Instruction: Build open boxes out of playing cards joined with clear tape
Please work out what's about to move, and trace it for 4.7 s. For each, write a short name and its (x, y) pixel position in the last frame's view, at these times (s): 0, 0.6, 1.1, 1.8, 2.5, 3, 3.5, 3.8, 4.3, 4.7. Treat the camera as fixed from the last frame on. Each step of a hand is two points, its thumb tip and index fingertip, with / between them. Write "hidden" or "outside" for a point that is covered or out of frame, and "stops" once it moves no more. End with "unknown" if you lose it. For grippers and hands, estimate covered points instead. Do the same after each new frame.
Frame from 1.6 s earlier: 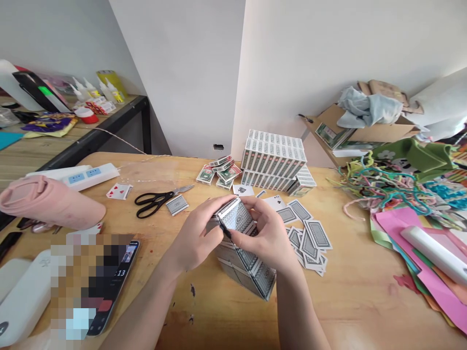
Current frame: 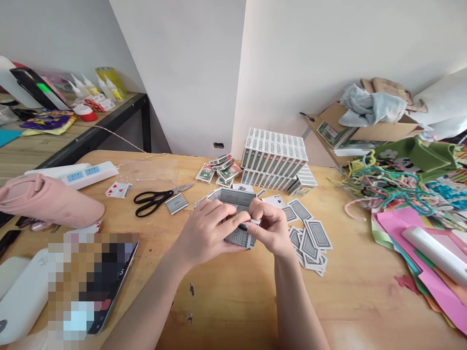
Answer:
open playing-card box: (233, 214) (233, 214) (232, 215) (232, 210) (228, 208) (228, 208) (228, 206) (228, 206) (231, 219) (218, 224)
left hand: (245, 239)/(246, 218) (244, 239)/(245, 222) (243, 239)/(240, 224) (235, 235)/(235, 219) (214, 232)/(218, 210) (198, 236)/(228, 214) (227, 228)/(218, 236) (228, 223)/(221, 241) (235, 253)/(249, 262) (244, 260)/(250, 242)
right hand: (243, 225)/(261, 230) (251, 232)/(266, 235) (257, 234)/(263, 233) (268, 229)/(263, 235) (235, 225)/(232, 199) (242, 225)/(237, 210) (241, 226)/(235, 209) (236, 230)/(231, 205) (247, 254)/(263, 218) (246, 256)/(244, 222)

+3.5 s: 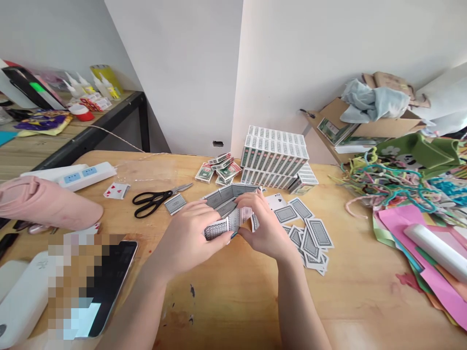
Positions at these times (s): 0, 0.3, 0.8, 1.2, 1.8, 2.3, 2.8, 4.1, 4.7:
open playing-card box: (228, 207) (227, 207) (230, 220) (218, 225) (218, 219) (217, 219) (215, 217) (210, 218) (210, 217)
left hand: (227, 230)/(217, 239) (227, 225)/(220, 244) (235, 255)/(249, 264) (244, 261)/(250, 242) (242, 249)/(249, 233) (240, 249)/(246, 248) (237, 249)/(240, 249) (232, 246)/(236, 237) (232, 246)/(231, 254)
right hand: (241, 227)/(235, 210) (236, 231)/(231, 206) (248, 255)/(263, 218) (246, 257)/(244, 222) (243, 263)/(241, 230) (245, 254)/(241, 230) (246, 251)/(242, 237) (244, 247)/(237, 249) (242, 248)/(235, 248)

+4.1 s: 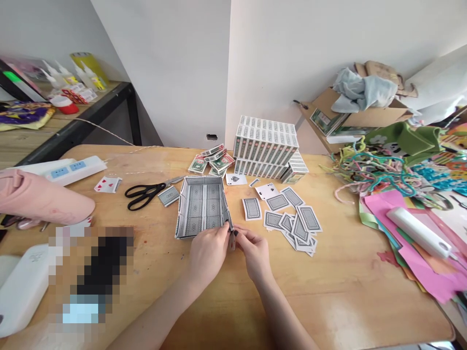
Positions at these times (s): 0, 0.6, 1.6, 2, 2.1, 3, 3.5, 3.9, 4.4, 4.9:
open playing-card box: (203, 207) (203, 206) (200, 206) (216, 203) (220, 202) (234, 225) (231, 223) (234, 233) (224, 234) (224, 232)
left hand: (225, 233)/(229, 225) (225, 233)/(224, 241) (223, 230)/(221, 237) (223, 231)/(226, 234) (225, 239)/(232, 228) (238, 273)/(242, 268) (230, 247)/(228, 216) (236, 256)/(248, 235) (228, 235)/(231, 225) (238, 213)/(230, 221)
right hand: (236, 233)/(230, 235) (234, 234)/(228, 235) (238, 232)/(232, 236) (235, 226)/(225, 224) (237, 223)/(226, 218) (251, 211)/(243, 204) (251, 221)/(244, 217) (253, 223)/(238, 223) (255, 232)/(243, 214) (249, 205)/(224, 202)

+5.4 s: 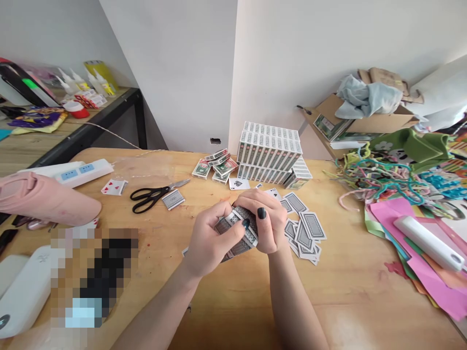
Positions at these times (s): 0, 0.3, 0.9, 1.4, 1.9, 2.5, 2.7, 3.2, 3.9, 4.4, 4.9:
open playing-card box: (233, 233) (238, 228) (239, 219) (238, 222) (241, 222) (240, 220) (241, 220) (241, 218) (237, 212) (236, 212) (232, 210)
left hand: (241, 223)/(223, 233) (239, 226)/(222, 238) (238, 215)/(227, 235) (243, 221)/(228, 240) (243, 224)/(225, 242) (245, 221)/(232, 242) (246, 223)/(234, 245) (242, 220)/(234, 238) (252, 247)/(250, 233) (247, 254)/(246, 258) (243, 242)/(255, 240)
right hand: (259, 213)/(233, 212) (260, 216)/(234, 214) (258, 216)/(235, 209) (262, 217)/(237, 213) (264, 214)/(239, 213) (265, 216)/(238, 212) (267, 214)/(240, 212) (263, 214)/(240, 207) (277, 201)/(251, 201) (273, 204)/(248, 203) (275, 205)/(250, 198)

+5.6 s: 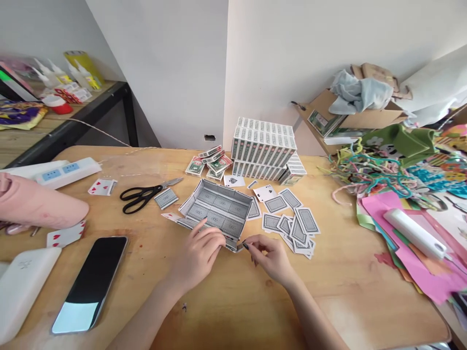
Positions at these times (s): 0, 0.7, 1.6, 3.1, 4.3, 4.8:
open playing-card box: (217, 212) (218, 212) (220, 210) (222, 203) stops
taped playing-card strip: (208, 232) (207, 234) (209, 232) (209, 221) (211, 227) (210, 226)
left hand: (217, 244)/(225, 249) (214, 246)/(220, 247) (214, 245)/(219, 247) (215, 224)/(216, 231) (221, 232)/(220, 238) (220, 234)/(224, 237)
right hand: (247, 246)/(243, 247) (240, 250)/(239, 247) (242, 251)/(233, 249) (235, 241)/(234, 243) (234, 239)/(240, 249) (242, 268)/(229, 244)

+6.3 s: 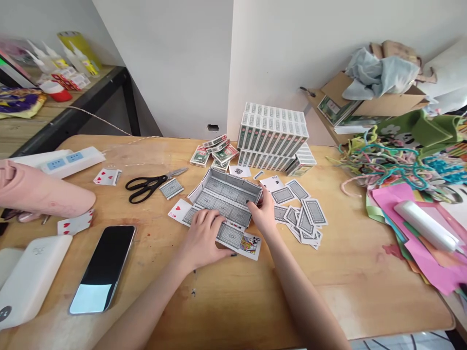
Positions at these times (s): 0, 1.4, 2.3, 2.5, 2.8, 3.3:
open playing-card box: (227, 200) (222, 195) (219, 194) stops
taped playing-card strip: (215, 229) (219, 227) (218, 229) (218, 235) (221, 244) (221, 244)
left hand: (231, 250)/(226, 222) (222, 219)/(219, 220) (217, 214)/(211, 220) (217, 213)/(211, 220) (218, 215)/(210, 222) (215, 243)/(222, 237)
right hand: (251, 203)/(257, 185) (244, 210)/(236, 208) (233, 218)/(229, 221) (234, 218)/(229, 221) (230, 216)/(232, 222) (223, 265)/(221, 239)

